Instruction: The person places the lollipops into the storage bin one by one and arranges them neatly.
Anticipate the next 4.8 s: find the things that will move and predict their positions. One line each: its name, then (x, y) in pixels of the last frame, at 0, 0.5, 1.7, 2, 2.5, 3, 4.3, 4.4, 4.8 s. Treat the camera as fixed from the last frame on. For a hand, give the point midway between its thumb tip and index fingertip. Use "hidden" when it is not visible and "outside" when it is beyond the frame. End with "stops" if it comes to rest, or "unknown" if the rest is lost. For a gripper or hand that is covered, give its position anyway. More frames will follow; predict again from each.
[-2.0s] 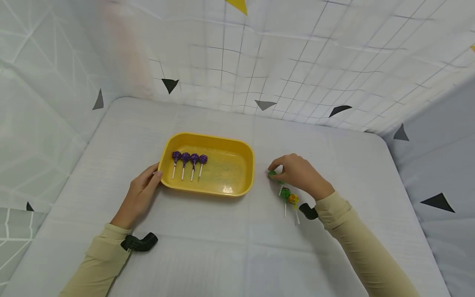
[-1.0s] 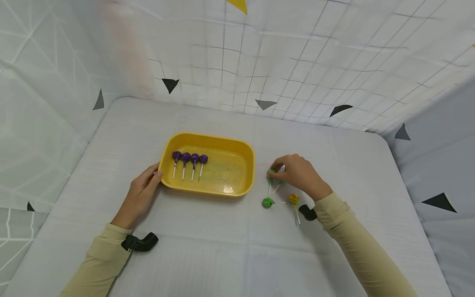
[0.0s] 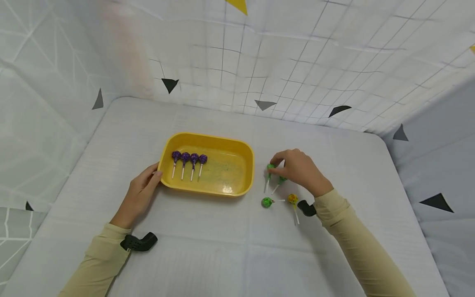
green lollipop with white stick: (269, 171) (269, 164) (249, 152) (242, 152) (231, 153) (222, 153) (211, 167) stops
right hand: (274, 170) (273, 163) (253, 152) (246, 151) (235, 153) (226, 152) (216, 159) stops

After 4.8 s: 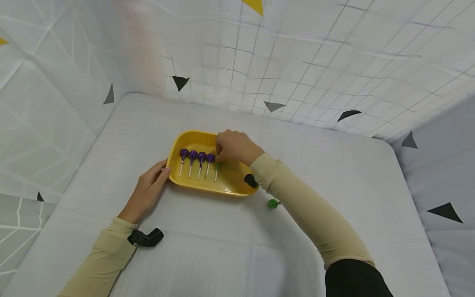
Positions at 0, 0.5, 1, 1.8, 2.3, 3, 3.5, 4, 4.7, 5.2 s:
green lollipop with white stick: (274, 204) (274, 204) (274, 204) (274, 204) (274, 204) (274, 204) (274, 204) (274, 204) (277, 216) (275, 217)
right hand: (223, 160) (223, 161) (223, 158) (234, 154) (252, 156) (278, 164) (278, 184) (279, 197) (279, 212) (278, 218)

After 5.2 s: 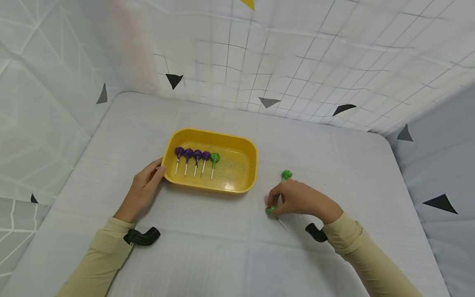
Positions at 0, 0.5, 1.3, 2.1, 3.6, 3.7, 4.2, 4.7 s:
green lollipop with white stick: (272, 213) (273, 214) (267, 201) (272, 178) (248, 157) (245, 157) (234, 156) (228, 161)
right hand: (275, 213) (276, 215) (271, 202) (276, 179) (253, 157) (251, 157) (240, 156) (233, 156)

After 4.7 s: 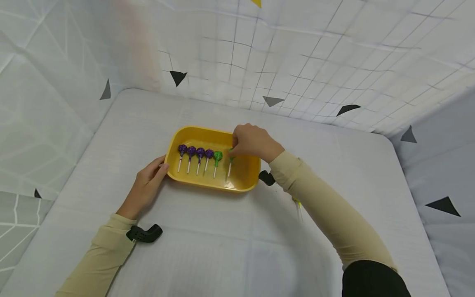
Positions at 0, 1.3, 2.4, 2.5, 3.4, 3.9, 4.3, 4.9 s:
right hand: (237, 154) (231, 155) (231, 155) (231, 154) (238, 151) (247, 151) (255, 152) (268, 157)

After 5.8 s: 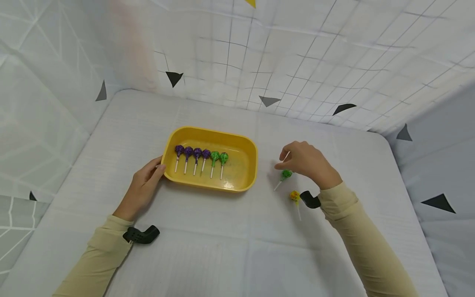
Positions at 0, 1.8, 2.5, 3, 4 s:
green lollipop with white stick: (286, 175) (283, 175) (279, 169) (275, 165) (266, 156)
right hand: (285, 166) (290, 174) (285, 169) (281, 163) (271, 155)

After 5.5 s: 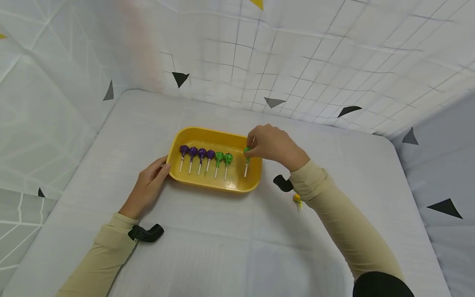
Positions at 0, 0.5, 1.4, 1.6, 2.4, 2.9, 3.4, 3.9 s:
green lollipop with white stick: (247, 155) (240, 159) (238, 166) stops
right hand: (252, 155) (244, 158) stops

